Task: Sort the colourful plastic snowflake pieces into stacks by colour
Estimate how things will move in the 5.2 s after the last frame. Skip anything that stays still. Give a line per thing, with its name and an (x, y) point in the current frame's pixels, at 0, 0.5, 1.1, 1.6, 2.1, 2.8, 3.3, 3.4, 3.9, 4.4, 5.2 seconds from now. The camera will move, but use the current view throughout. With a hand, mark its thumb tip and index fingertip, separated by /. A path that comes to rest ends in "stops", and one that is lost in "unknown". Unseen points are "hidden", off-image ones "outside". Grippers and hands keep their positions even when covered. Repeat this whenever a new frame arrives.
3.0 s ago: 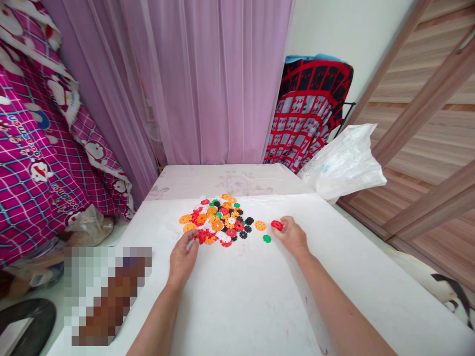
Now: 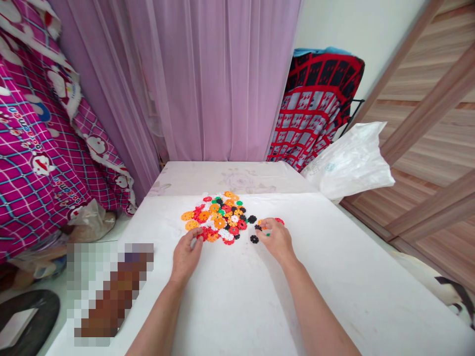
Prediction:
black snowflake piece: (258, 227) (254, 238) (254, 239) (254, 239) (254, 239) hidden hidden hidden hidden hidden hidden
black snowflake piece: (252, 219) (252, 219) (252, 220) (251, 219) (250, 218) (254, 237) (254, 239) (254, 239) (254, 239) hidden hidden
black snowflake piece: hidden hidden hidden hidden hidden (252, 221) (252, 221) (252, 221) (253, 232) (255, 238) (256, 239)
left hand: (200, 238)/(202, 231) (200, 238)/(202, 231) (200, 238)/(202, 231) (200, 238)/(201, 232) (201, 238)/(201, 231) (201, 237)/(201, 231) (200, 237)/(201, 231) (201, 238)/(201, 232) (201, 238)/(201, 231) (200, 237)/(201, 231) (216, 196)/(212, 191)
right hand: (258, 231)/(259, 226) (256, 242)/(256, 237) (254, 223)/(251, 221) (253, 222)/(250, 217) (253, 220)/(249, 215) (258, 240)/(253, 225) (258, 225)/(253, 215) (255, 223)/(251, 215) (256, 234)/(251, 222) (257, 242)/(250, 229) (230, 196)/(233, 193)

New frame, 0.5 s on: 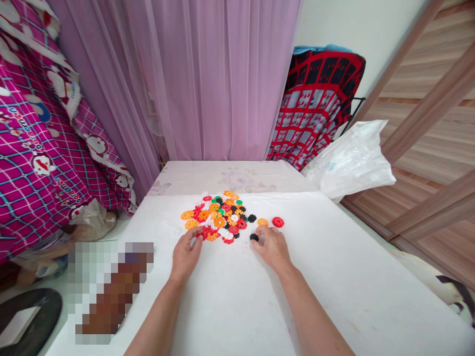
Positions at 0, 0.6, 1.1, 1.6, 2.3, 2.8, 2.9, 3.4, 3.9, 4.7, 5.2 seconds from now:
pile of colourful snowflake pieces: (219, 218) (219, 218) (219, 218) (219, 218) (219, 218) (219, 218) (219, 218) (219, 218) (219, 218) (219, 223) (213, 226)
black snowflake piece: (252, 218) (252, 219) (251, 218) (250, 217) (254, 236) (254, 238) (254, 238) (254, 238) hidden hidden hidden
black snowflake piece: hidden hidden hidden hidden (252, 220) (252, 220) (252, 220) (253, 231) (255, 237) stops
left hand: (200, 237)/(202, 230) (200, 237)/(202, 231) (200, 237)/(201, 231) (201, 237)/(201, 230) (201, 236)/(201, 230) (200, 236)/(201, 230) (201, 237)/(201, 231) (201, 236)/(202, 230) (200, 236)/(201, 230) (216, 195)/(212, 190) (214, 212)/(212, 203)
right hand: (256, 241)/(256, 235) (254, 222)/(251, 220) (253, 221)/(250, 216) (253, 219)/(249, 214) (258, 239)/(253, 224) (258, 224)/(253, 214) (255, 222)/(251, 214) (256, 233)/(251, 221) (257, 241)/(250, 228) (230, 196)/(233, 192) (220, 203)/(220, 200)

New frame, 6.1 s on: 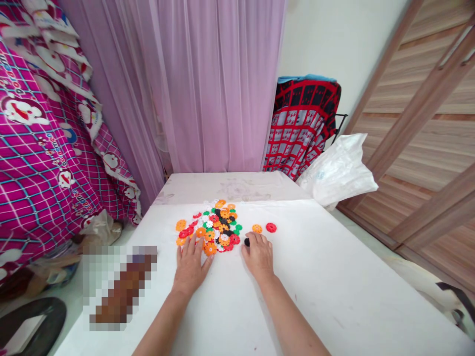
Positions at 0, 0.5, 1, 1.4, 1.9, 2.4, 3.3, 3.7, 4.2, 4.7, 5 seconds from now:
white snowflake piece: hidden hidden (223, 239) (224, 238) (226, 237) (229, 234) (276, 241) (273, 240) (273, 240) (273, 240) hidden
orange snowflake piece: hidden hidden hidden hidden hidden hidden (225, 239) (225, 239) (225, 237) (230, 233) (258, 227)
left hand: (209, 255)/(202, 238) (207, 249)/(202, 235) (193, 243)/(192, 234) stops
right hand: (246, 245)/(245, 236) (248, 243)/(246, 235) (226, 242)/(225, 238) (224, 242)/(225, 239) (225, 240)/(225, 238) (231, 238)/(230, 235) (277, 244)/(276, 237) (234, 245)/(233, 243) (222, 244)/(226, 239) (233, 238)/(235, 229) (260, 230)/(262, 222)

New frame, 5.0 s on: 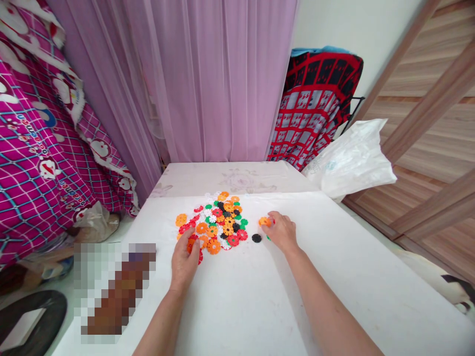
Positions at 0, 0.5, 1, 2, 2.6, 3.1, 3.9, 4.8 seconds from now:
orange snowflake piece: (228, 227) (228, 227) (228, 227) (260, 219) (264, 222) hidden hidden hidden
orange snowflake piece: hidden hidden hidden (229, 222) (229, 222) (229, 222) (238, 212) hidden
right hand: (266, 224)/(268, 216) (265, 225)/(266, 217) (254, 227)/(251, 225) (258, 223)/(259, 211) (265, 225)/(264, 213) (246, 225)/(243, 224) (242, 219)/(244, 211) (255, 232)/(252, 228)

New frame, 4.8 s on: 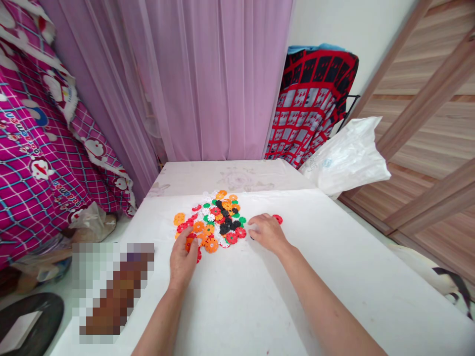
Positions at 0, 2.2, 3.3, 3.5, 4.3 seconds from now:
red snowflake piece: (240, 232) (276, 218) hidden hidden hidden
red snowflake piece: (232, 237) (232, 237) (279, 216) stops
right hand: (253, 229)/(250, 226) (279, 218)/(278, 210) (278, 218)/(279, 211) (277, 219)/(278, 211) (230, 247)/(223, 242)

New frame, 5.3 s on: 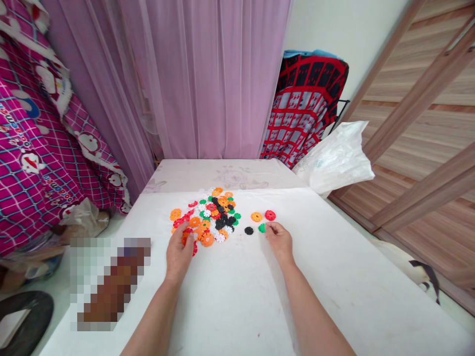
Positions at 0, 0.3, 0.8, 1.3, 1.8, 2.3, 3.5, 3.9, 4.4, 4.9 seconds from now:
left hand: (191, 234)/(189, 223) (191, 233)/(189, 223) (191, 234)/(189, 223) (190, 233)/(189, 223) (190, 234)/(189, 223) (203, 239)/(201, 227) (208, 243)/(210, 229) (205, 257)/(210, 243) (214, 259)/(217, 244) (212, 251)/(206, 232)
right hand: (267, 225)/(265, 227) (266, 226)/(263, 225) (260, 231)/(260, 227) (264, 231)/(262, 229) (249, 234)/(244, 232) (211, 234)/(210, 224) (237, 242)/(229, 237) (235, 249)/(230, 246) (228, 250)/(228, 241) (230, 249)/(232, 245)

